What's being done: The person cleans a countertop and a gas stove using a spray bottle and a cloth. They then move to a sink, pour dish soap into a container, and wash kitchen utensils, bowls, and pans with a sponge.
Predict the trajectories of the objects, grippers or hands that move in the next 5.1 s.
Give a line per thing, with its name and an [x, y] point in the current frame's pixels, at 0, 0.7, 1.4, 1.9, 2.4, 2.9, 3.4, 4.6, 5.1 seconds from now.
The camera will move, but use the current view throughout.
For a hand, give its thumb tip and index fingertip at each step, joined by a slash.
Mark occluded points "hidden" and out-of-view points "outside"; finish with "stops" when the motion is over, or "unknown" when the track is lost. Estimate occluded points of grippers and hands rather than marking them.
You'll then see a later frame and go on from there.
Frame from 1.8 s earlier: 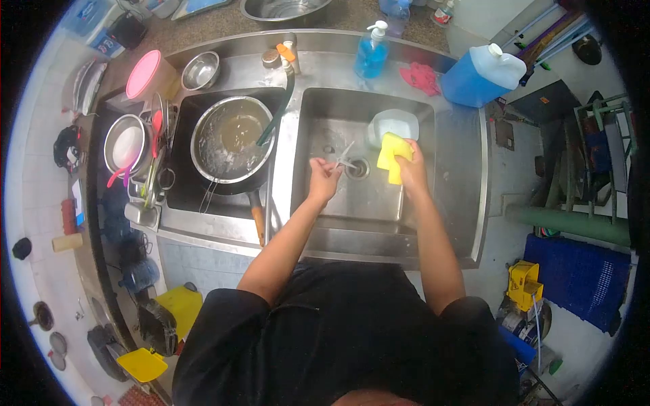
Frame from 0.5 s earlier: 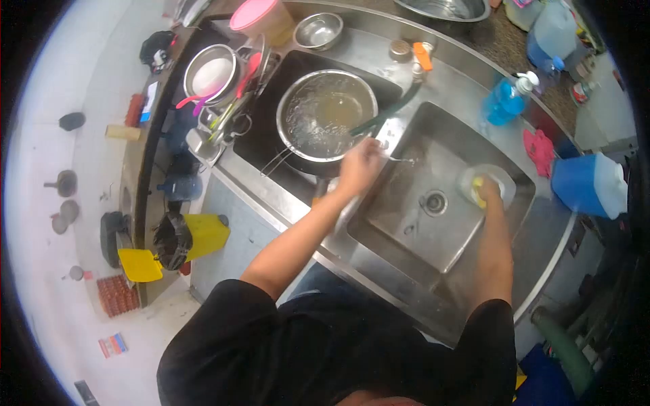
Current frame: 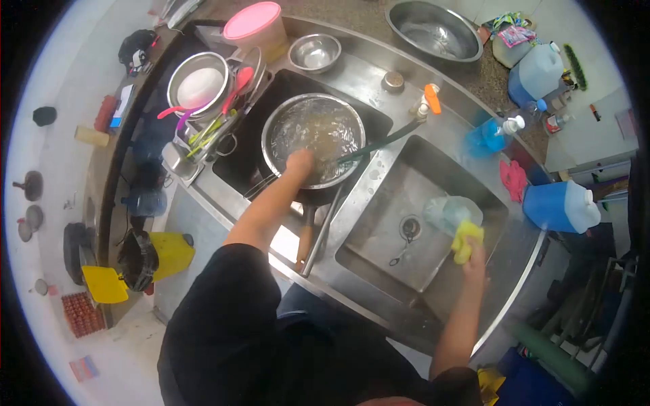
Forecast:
yellow sponge: [466, 241] [425, 229] [452, 238] [464, 239] [443, 232] [412, 228] [410, 228] [398, 240] [410, 218]
wire mesh strainer: [313, 144] [438, 217] [442, 246] [448, 242] [437, 234] [432, 234] [420, 226] [420, 224] [425, 225]
left hand: [308, 164]/[307, 163] [399, 239]/[396, 234] [417, 254]/[406, 262] [424, 252]/[421, 261] [425, 237]/[411, 251] [410, 253]/[405, 255] [397, 249]/[393, 248] [397, 250]/[395, 254] [409, 254]/[408, 254]
right hand: [465, 237]/[466, 226] [425, 239]/[429, 226] [454, 242]/[458, 229] [464, 244]/[470, 232] [449, 233]/[453, 225] [413, 233]/[415, 221] [415, 233]/[415, 221] [404, 245]/[401, 236] [409, 223]/[419, 212]

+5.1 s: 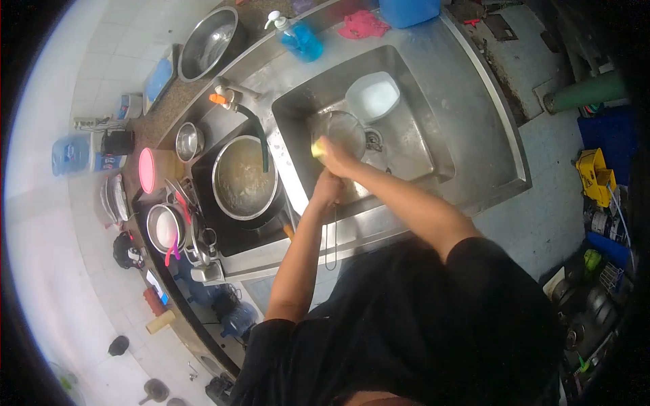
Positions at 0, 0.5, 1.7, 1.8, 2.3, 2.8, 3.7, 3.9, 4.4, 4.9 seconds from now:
yellow sponge: [319, 149] [343, 146] [314, 143] [328, 112] [325, 169] [362, 196] [375, 118] [376, 107] [372, 94] [377, 104]
wire mesh strainer: [340, 137] [347, 143] [346, 132] [341, 137] [295, 123] [326, 128] [333, 132] stops
large steel mixing bowl: [245, 178] [245, 178] [245, 178] [245, 178] [245, 178] [245, 178] [245, 182] [238, 186] [209, 188] [194, 187]
left hand: [344, 169]/[345, 169] [343, 175]/[344, 171] [343, 171]/[345, 169] [340, 170]/[343, 167] [315, 147]/[322, 150] [333, 144]/[336, 149] [231, 215]/[230, 212] [225, 214]/[223, 211] [203, 208]/[202, 211] [184, 241]/[183, 244]
right hand: [323, 153]/[321, 139] [349, 149]/[346, 138] [321, 144]/[315, 135] [335, 114]/[336, 103] [332, 171]/[331, 159] [352, 199]/[352, 194] [381, 109]/[381, 103] [373, 108]/[371, 101] [372, 100]/[372, 87] [374, 99]/[383, 85]

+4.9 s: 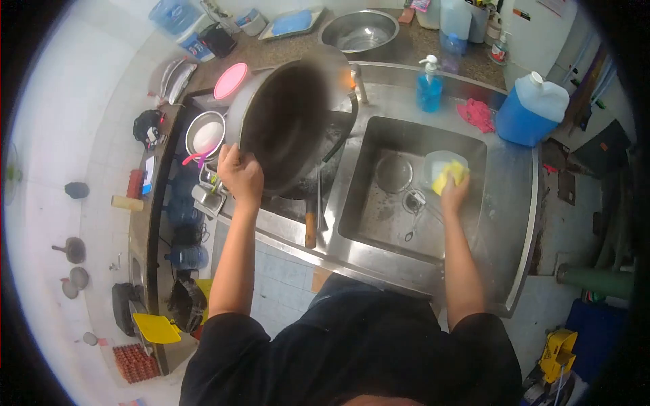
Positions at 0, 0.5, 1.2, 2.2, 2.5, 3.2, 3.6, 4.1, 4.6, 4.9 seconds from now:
yellow sponge: [449, 178] [447, 146] [431, 139] [442, 167] [432, 174] [355, 194] [355, 180] [335, 174] [325, 185] [319, 193]
large steel mixing bowl: [289, 124] [405, 197] [379, 188] [364, 171] [361, 176] [358, 196] [353, 198] [356, 193] stops
left hand: [246, 154]/[244, 156] [375, 213]/[387, 189] [362, 205]/[362, 196] [333, 190]/[335, 164] [322, 197]/[323, 175] [313, 205]/[314, 181] [302, 204]/[306, 185] [301, 196]/[305, 182] [306, 193]/[307, 170] [302, 194]/[305, 173]
right hand: [451, 173]/[462, 168] [436, 141]/[450, 137] [422, 122]/[421, 129] [441, 162]/[449, 163] [429, 177]/[429, 174] [354, 208]/[346, 191] [349, 199]/[348, 181] [331, 181]/[336, 162] [331, 187]/[337, 171] [327, 206]/[323, 188]

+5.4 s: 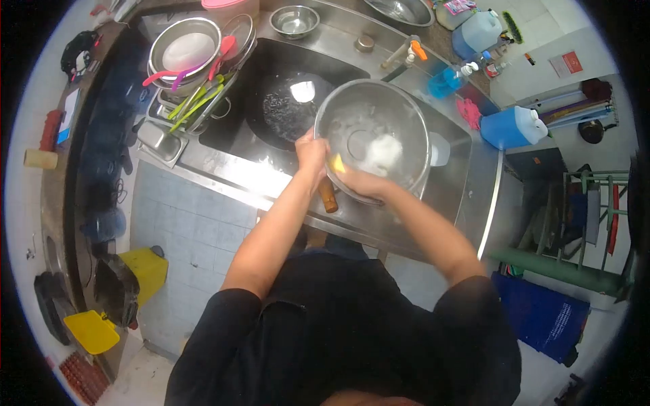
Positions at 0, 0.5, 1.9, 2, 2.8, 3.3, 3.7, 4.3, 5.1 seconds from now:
yellow sponge: [337, 163] [397, 166] [395, 178] [381, 181] [336, 164] [348, 148] [344, 124] [392, 177] [366, 82]
large steel mixing bowl: [372, 140] [376, 146] [387, 147] [385, 144] [373, 145] [377, 149] [379, 145] [372, 134] [354, 115]
left hand: [327, 148]/[329, 125] [329, 138]/[337, 119] [344, 134]/[354, 120] [343, 134]/[353, 118] [325, 144]/[329, 126] [330, 145]/[334, 126] [331, 138]/[336, 118] [324, 125]/[333, 112] [309, 113]/[316, 94]
right hand: [335, 172]/[329, 164] [402, 174]/[402, 164] [394, 185]/[399, 173] [380, 186]/[385, 182] [336, 166]/[334, 165] [345, 176]/[337, 154] [341, 149]/[342, 127] [392, 184]/[400, 176] [381, 92]/[369, 77]

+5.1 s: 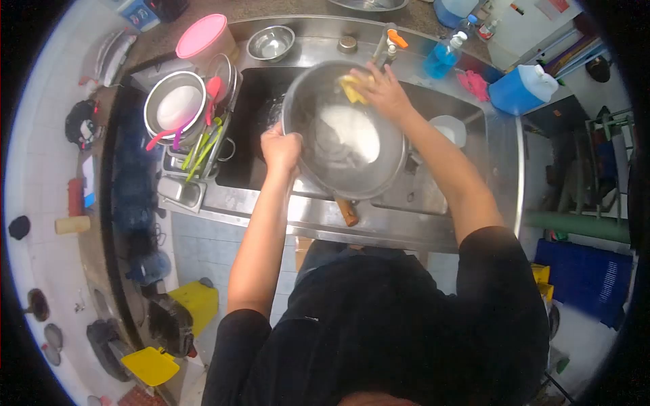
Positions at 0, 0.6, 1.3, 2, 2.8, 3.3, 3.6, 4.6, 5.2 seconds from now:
yellow sponge: [353, 88] [446, 126] [444, 128] [376, 190] [368, 122] [353, 158] [340, 84] [411, 143] hidden
large steel mixing bowl: [345, 130] [275, 76] [327, 156] [371, 146] [387, 143] [392, 132] [392, 140] [391, 144] [400, 150]
left hand: [301, 141]/[303, 120] [304, 98]/[317, 98] [331, 173]/[327, 159] [322, 145]/[327, 146] [334, 135]/[337, 137] [334, 131]/[340, 129] [338, 145]/[340, 134] [353, 144]/[356, 120] [389, 123]/[382, 110]
right hand: [372, 94]/[355, 83] [449, 120]/[448, 126] [443, 130]/[439, 119] [378, 194]/[378, 186] [370, 135]/[360, 127] [353, 164]/[354, 154] [347, 90]/[351, 84] [408, 165]/[406, 156] [379, 173]/[370, 161]

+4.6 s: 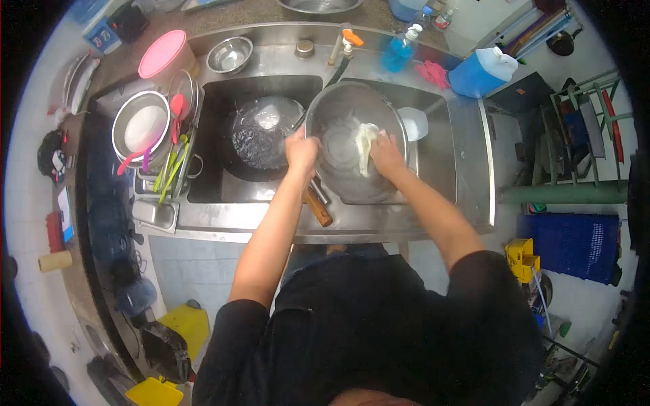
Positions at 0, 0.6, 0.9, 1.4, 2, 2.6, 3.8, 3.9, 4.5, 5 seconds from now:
yellow sponge: [376, 138] hidden hidden hidden [417, 143] hidden [399, 131] [402, 131] [429, 131] [370, 132]
large steel mixing bowl: [355, 142] [365, 146] [364, 151] [377, 139] [371, 150] [362, 131] [373, 164] stops
long metal spatula: [286, 145] [286, 145] [286, 145] [286, 145] [286, 145] [286, 145] [286, 145] [286, 145] [264, 150] [352, 139]
left hand: [317, 146]/[317, 121] [350, 121]/[343, 109] [355, 120]/[347, 118] [348, 121]/[356, 124] [395, 130]/[395, 146] [380, 126]/[386, 136] [410, 157]/[402, 152] [362, 127]/[355, 129] [269, 133]/[268, 133] [373, 137]/[376, 131]
right hand: [375, 160]/[372, 151] [346, 170]/[336, 161] [398, 156]/[394, 139] [454, 143]/[442, 139] [410, 151]/[413, 139] [425, 138]/[410, 136] [399, 132]/[396, 126] [396, 133]/[393, 131] [432, 124]/[424, 122] [375, 131]/[368, 117]

